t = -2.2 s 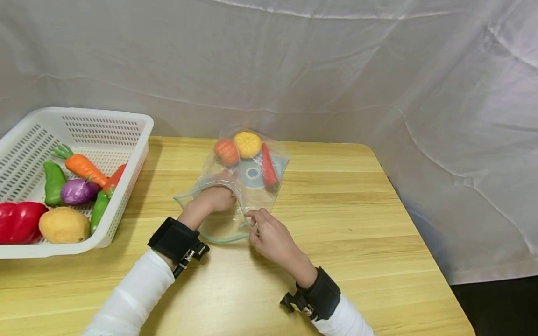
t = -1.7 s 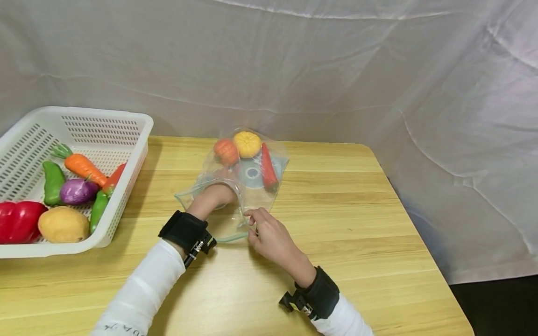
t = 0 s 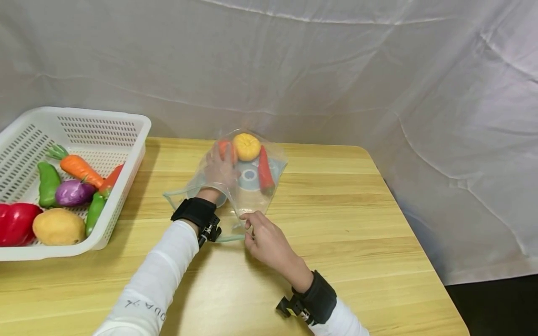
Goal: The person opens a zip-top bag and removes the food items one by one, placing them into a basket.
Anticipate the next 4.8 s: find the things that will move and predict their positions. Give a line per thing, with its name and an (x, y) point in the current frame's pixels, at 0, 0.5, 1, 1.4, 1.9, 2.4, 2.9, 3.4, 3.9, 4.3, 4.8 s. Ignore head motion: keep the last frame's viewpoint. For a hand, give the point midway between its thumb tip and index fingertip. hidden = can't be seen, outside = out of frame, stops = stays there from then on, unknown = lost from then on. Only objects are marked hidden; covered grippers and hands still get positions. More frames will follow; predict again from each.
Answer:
orange toy pumpkin: (226, 153) (229, 156) (230, 160) (229, 165) (229, 171) (224, 179) (219, 190) (213, 207) (209, 218) (203, 222) (188, 221)
left hand: (231, 157) (232, 157) (231, 163) (235, 165) (234, 170) (229, 183) (225, 197) (218, 215) (218, 220) (213, 224) (199, 223)

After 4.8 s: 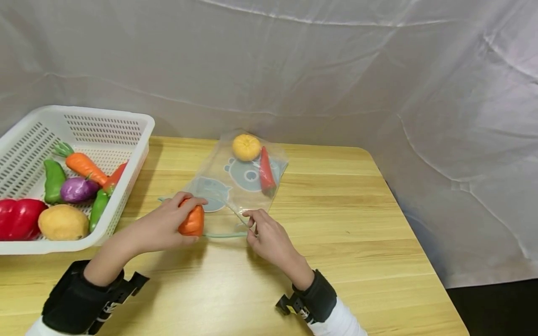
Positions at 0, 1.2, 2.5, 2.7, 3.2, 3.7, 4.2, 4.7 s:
orange toy pumpkin: (189, 218) (131, 194) (94, 192) (88, 195) stops
left hand: (200, 221) (136, 191) (94, 174) (105, 174) (182, 196) (216, 215) (227, 196) (229, 188)

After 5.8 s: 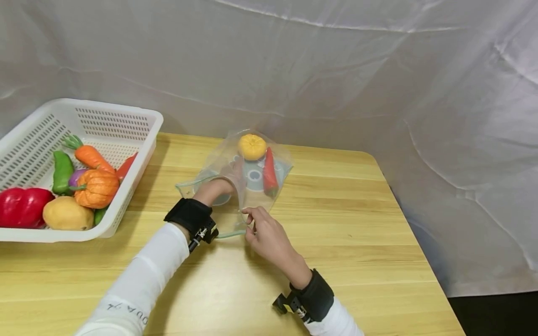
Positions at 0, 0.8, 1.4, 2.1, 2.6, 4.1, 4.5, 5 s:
left hand: (240, 167) (249, 156) (251, 153) (253, 147) (255, 147) (255, 156) stops

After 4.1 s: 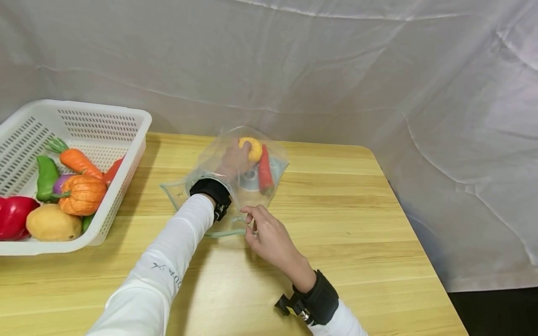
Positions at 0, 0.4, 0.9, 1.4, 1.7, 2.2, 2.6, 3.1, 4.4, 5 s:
yellow toy pumpkin: (249, 150) (249, 151) (250, 153) (247, 158) (246, 165) (246, 174) (243, 180) (241, 189) (217, 217) (200, 228)
left hand: (249, 154) (245, 154) (247, 158) (251, 160) (253, 165) (250, 173) (246, 179) (248, 193) (220, 218) (204, 234)

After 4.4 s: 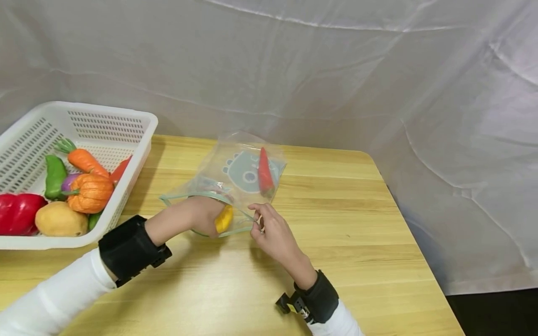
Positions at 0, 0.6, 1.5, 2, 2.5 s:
yellow toy pumpkin: (219, 218) (203, 228) (128, 205) (54, 177) (49, 180)
left hand: (222, 219) (206, 234) (134, 207) (48, 174) (36, 172)

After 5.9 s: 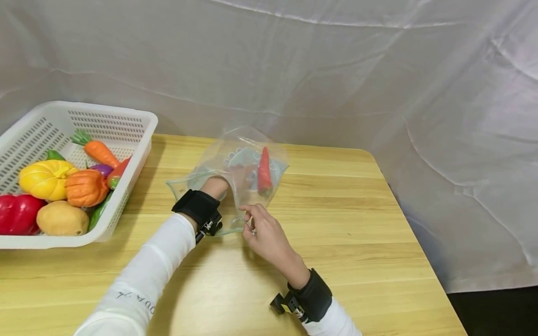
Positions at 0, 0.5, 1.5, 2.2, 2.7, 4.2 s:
red toy chili pepper: (264, 170) (264, 170) (262, 173) (255, 183) (244, 195) (180, 212)
left hand: (250, 174) (262, 174) (258, 197) (261, 183) (247, 198) (173, 224)
right hand: (241, 217) (242, 217) (246, 216) (247, 215) (249, 214) (251, 212)

